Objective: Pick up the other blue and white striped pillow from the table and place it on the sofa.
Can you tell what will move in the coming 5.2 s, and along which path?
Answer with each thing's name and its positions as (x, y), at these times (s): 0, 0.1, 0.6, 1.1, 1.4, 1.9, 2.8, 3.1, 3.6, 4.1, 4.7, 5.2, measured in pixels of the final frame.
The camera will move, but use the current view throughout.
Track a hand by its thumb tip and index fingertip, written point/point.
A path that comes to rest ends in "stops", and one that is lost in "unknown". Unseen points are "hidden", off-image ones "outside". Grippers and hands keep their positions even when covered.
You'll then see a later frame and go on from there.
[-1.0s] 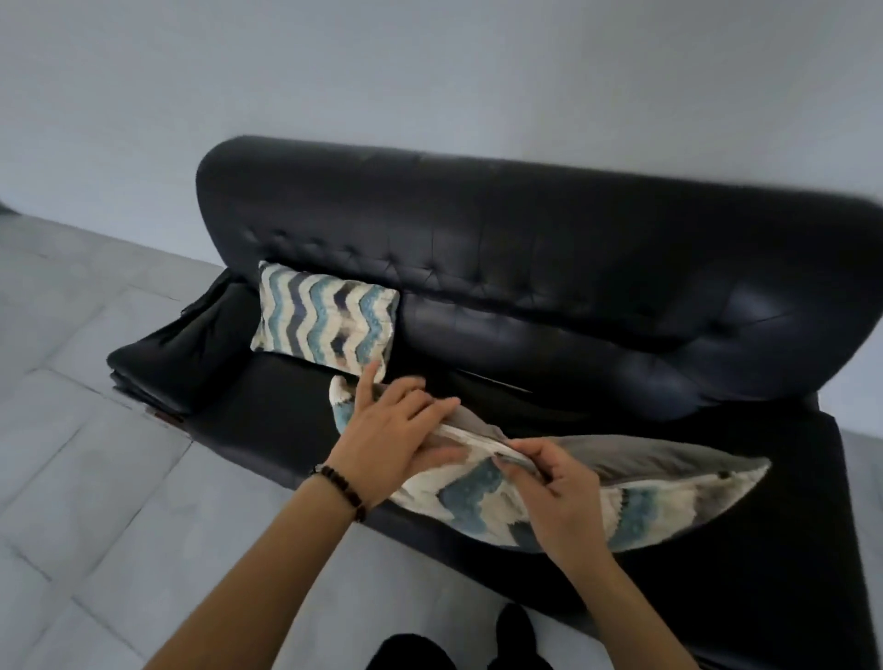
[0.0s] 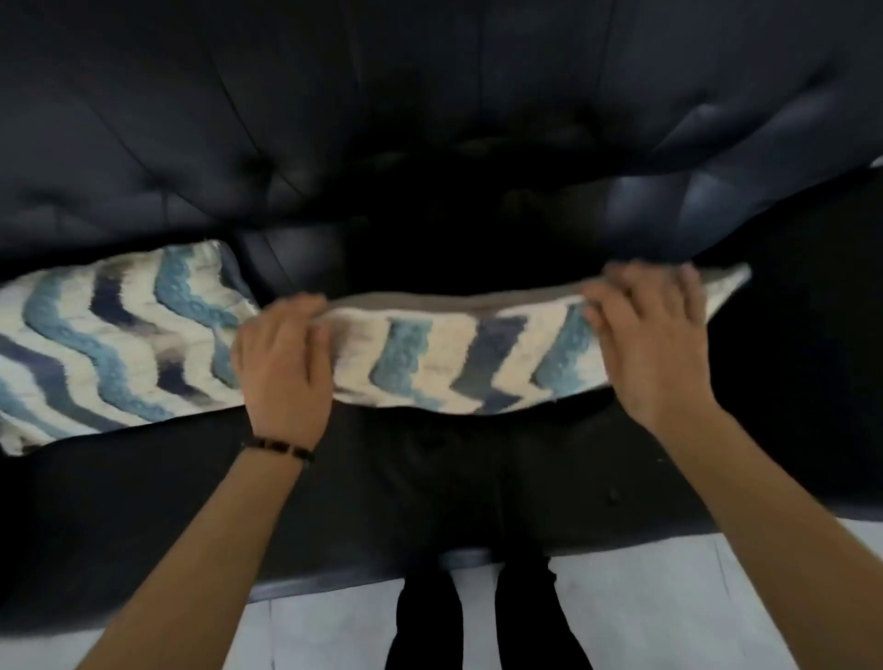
blue and white wavy-striped pillow: (480, 354) (462, 335) (477, 307) (490, 312) (485, 289) (480, 286) (487, 286) (488, 292) (482, 280) stops
left hand: (322, 319)/(314, 303) (336, 303)/(308, 277) (403, 258)/(378, 230) (398, 272)/(372, 263) (413, 247)/(389, 233) (378, 231)/(358, 230) (385, 345)/(370, 349) (398, 340)/(365, 319) (433, 280)/(420, 238) (422, 279)/(403, 238) (410, 376)/(436, 326) (409, 368)/(418, 305)
right hand: (602, 303)/(603, 284) (590, 280)/(608, 248) (584, 260)/(589, 245) (594, 262)/(619, 246) (597, 240)/(618, 212) (527, 219)/(554, 193) (580, 348)/(586, 346) (553, 323)/(579, 304) (566, 269)/(574, 221) (503, 354)/(475, 331) (530, 361)/(521, 311) (565, 348)/(559, 284)

